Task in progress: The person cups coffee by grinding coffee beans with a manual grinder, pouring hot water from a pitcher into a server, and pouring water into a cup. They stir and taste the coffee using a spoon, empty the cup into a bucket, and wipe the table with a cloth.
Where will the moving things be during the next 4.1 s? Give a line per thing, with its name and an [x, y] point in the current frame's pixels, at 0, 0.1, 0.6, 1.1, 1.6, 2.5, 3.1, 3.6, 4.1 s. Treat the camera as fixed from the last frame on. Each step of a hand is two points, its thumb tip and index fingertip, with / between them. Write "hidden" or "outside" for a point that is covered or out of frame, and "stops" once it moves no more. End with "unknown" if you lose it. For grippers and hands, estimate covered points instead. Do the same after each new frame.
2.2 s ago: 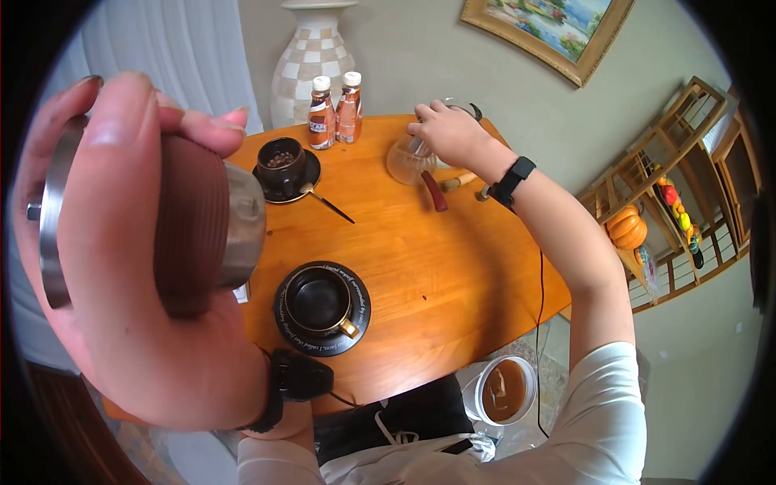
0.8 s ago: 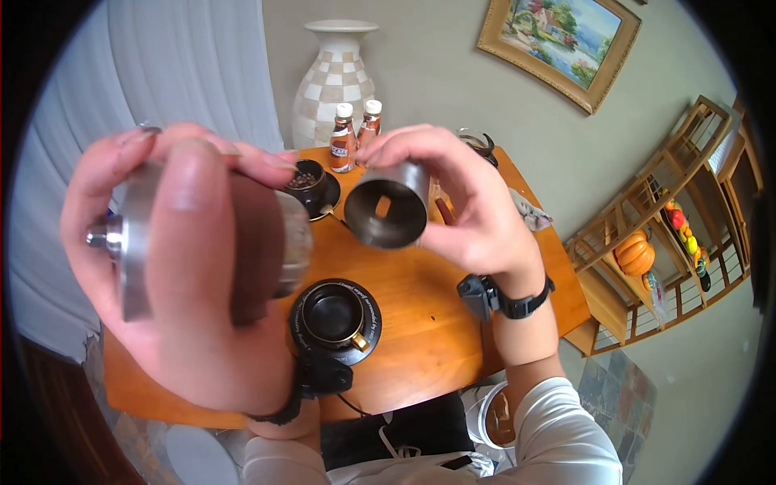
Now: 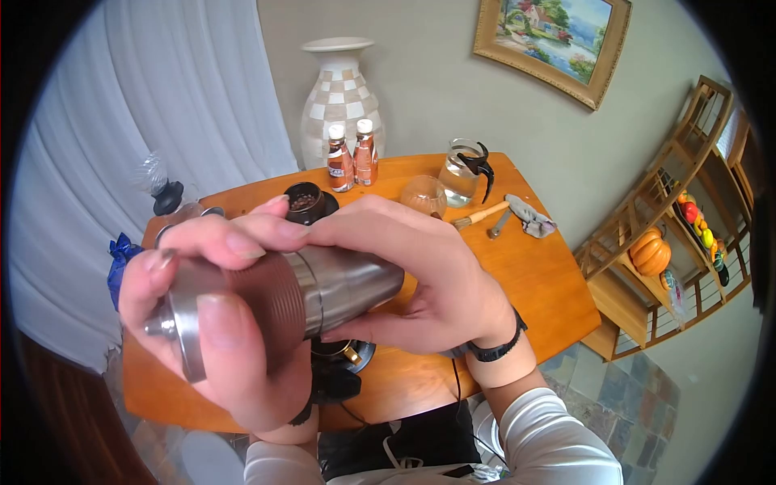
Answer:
steel coffee grinder body with brown grip: [261, 309] [258, 309] [241, 319] [253, 321] [303, 253] [382, 290] [545, 253] [546, 217] [541, 215]
steel grinder catch cup: [358, 283] [354, 284] [349, 300] [339, 322] [345, 269] [410, 308] [537, 296] [534, 242] [528, 237]
left hand: [192, 339]/[150, 250] [189, 346]/[148, 256] [174, 351]/[126, 256] [198, 345]/[169, 260] [292, 199]/[266, 175] [402, 252]/[383, 223] [440, 266]/[441, 221] [187, 246]/[226, 194] [117, 254]/[149, 196]
right hand: [338, 324]/[317, 242] [335, 329]/[314, 243] [330, 359]/[310, 256] [312, 379]/[291, 284] [318, 292]/[327, 241] [375, 335]/[376, 297] [517, 275]/[525, 274] [519, 235]/[531, 227] [541, 218]/[556, 213]

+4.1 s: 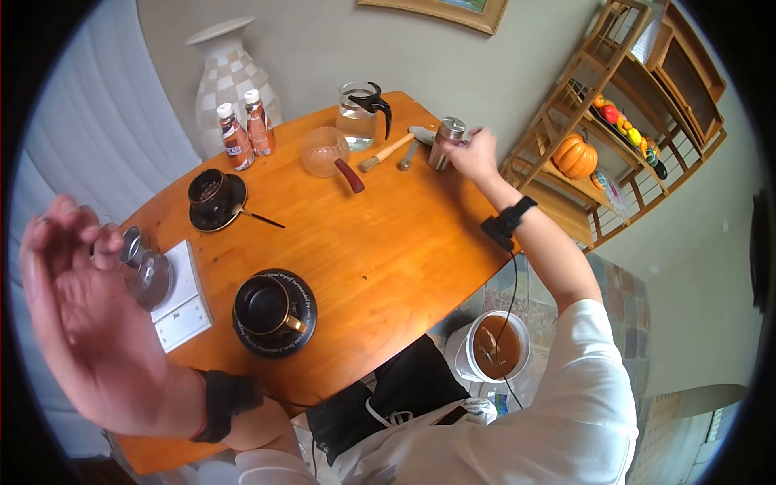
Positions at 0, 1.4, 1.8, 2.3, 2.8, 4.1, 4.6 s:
right hand: [449, 139]/[464, 131] [380, 76]/[386, 95] [373, 84]/[380, 103] [356, 96]/[374, 109] [355, 100]/[375, 108] [387, 84]/[384, 102] [388, 86]/[383, 103]

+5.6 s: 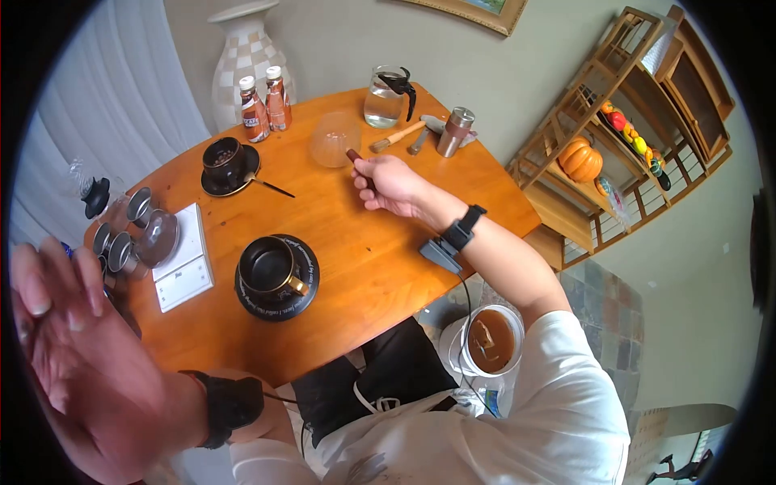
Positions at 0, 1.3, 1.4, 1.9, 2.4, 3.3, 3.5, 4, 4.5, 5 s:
ribbed glass server with wooden handle: [335, 141] [327, 241] [337, 236] [349, 211] [323, 203] [260, 226] [256, 237] [256, 247] [256, 251] [276, 187]
right hand: [356, 162]/[358, 175] [399, 266]/[389, 288] [408, 256]/[397, 280] [398, 253]/[394, 262] [383, 253]/[380, 248] [336, 249]/[331, 234] [335, 251]/[330, 236] [335, 254]/[329, 241] [336, 256]/[329, 240] [340, 205]/[337, 224]

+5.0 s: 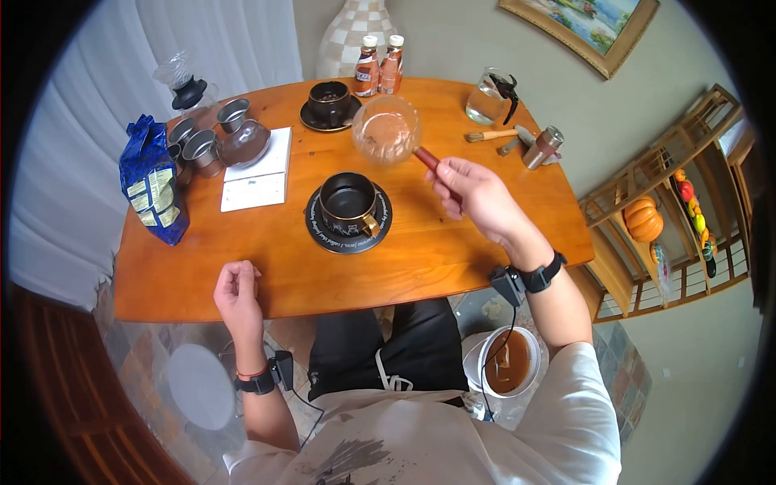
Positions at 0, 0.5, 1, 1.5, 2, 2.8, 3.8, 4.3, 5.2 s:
ribbed glass server with wooden handle: [387, 130] [436, 110] [443, 103] [452, 93] stops
gold spoon with black handle: [366, 134] [366, 134] [366, 134] [369, 134] [368, 114] [473, 115] [460, 102] [458, 103] [453, 104]
black cup with gold rim and handle: [347, 201] [347, 201] [347, 201] [347, 201] [347, 201] [358, 193] [429, 134] [431, 155] [414, 133]
left hand: [244, 263]/[251, 268] [246, 264]/[251, 272] [246, 266]/[250, 270] [245, 264]/[250, 271] [293, 268]/[297, 268] [358, 220]/[373, 233] [391, 138]/[385, 161] [399, 148]/[390, 170] [383, 137]/[381, 158]
right hand: [438, 164]/[430, 180] [451, 122]/[444, 129] [455, 116]/[448, 129] [383, 137]/[394, 135] [379, 125]/[383, 126] [477, 124]/[478, 123] [459, 114]/[460, 116] [428, 109]/[432, 115] [429, 101]/[428, 106]

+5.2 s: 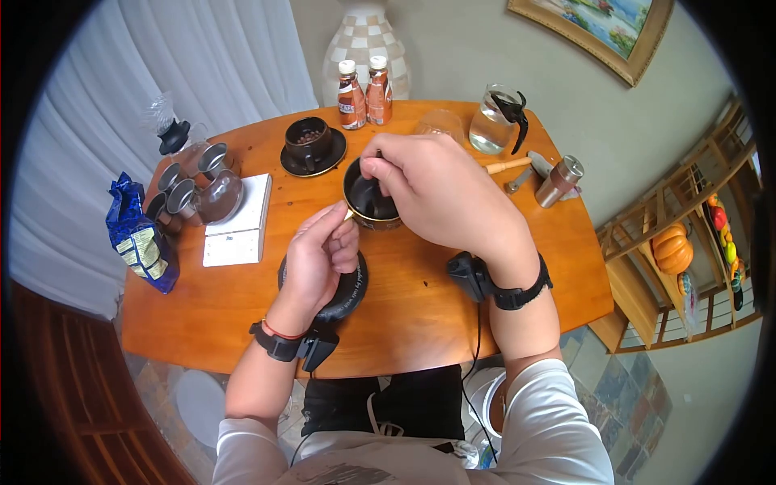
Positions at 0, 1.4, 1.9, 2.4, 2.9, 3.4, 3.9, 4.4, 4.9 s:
gold spoon with black handle: [375, 190] hidden [399, 186] [393, 184] [384, 186] [375, 188] [382, 171] hidden hidden
black cup with gold rim and handle: [373, 196] [389, 202] [391, 204] [390, 205] [380, 197] [376, 201] [382, 196] [377, 201] [375, 202]
right hand: [376, 163]/[380, 166] [395, 150]/[399, 151] [392, 146]/[397, 154] [387, 148]/[393, 154] [406, 147]/[414, 147] [385, 162]/[386, 170] [406, 147]/[404, 148] [388, 173]/[388, 179] [376, 196]/[379, 192]

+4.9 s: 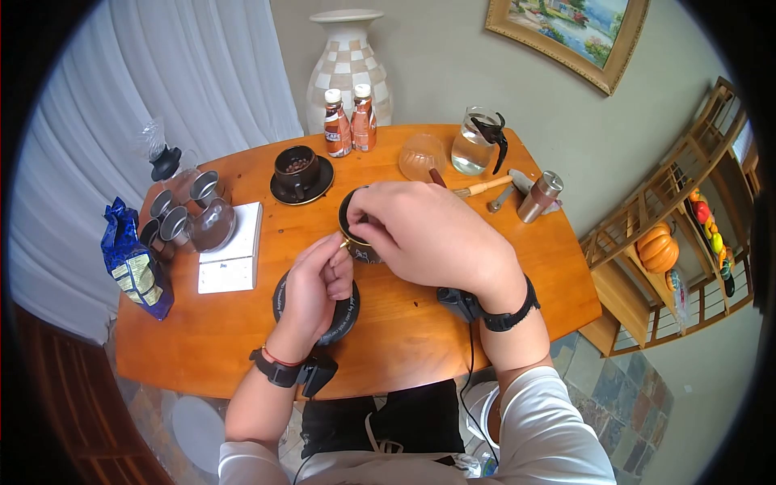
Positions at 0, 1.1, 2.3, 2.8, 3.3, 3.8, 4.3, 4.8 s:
black cup with gold rim and handle: [364, 228] [367, 218] [359, 222] [361, 223] [364, 228] [373, 229] [376, 235] [381, 246]
right hand: [367, 224]/[369, 220] outside [361, 205]/[365, 201] [357, 197]/[362, 197] [351, 202]/[357, 207] [370, 181]/[374, 181] [357, 190]/[362, 193] [363, 205]/[379, 214]

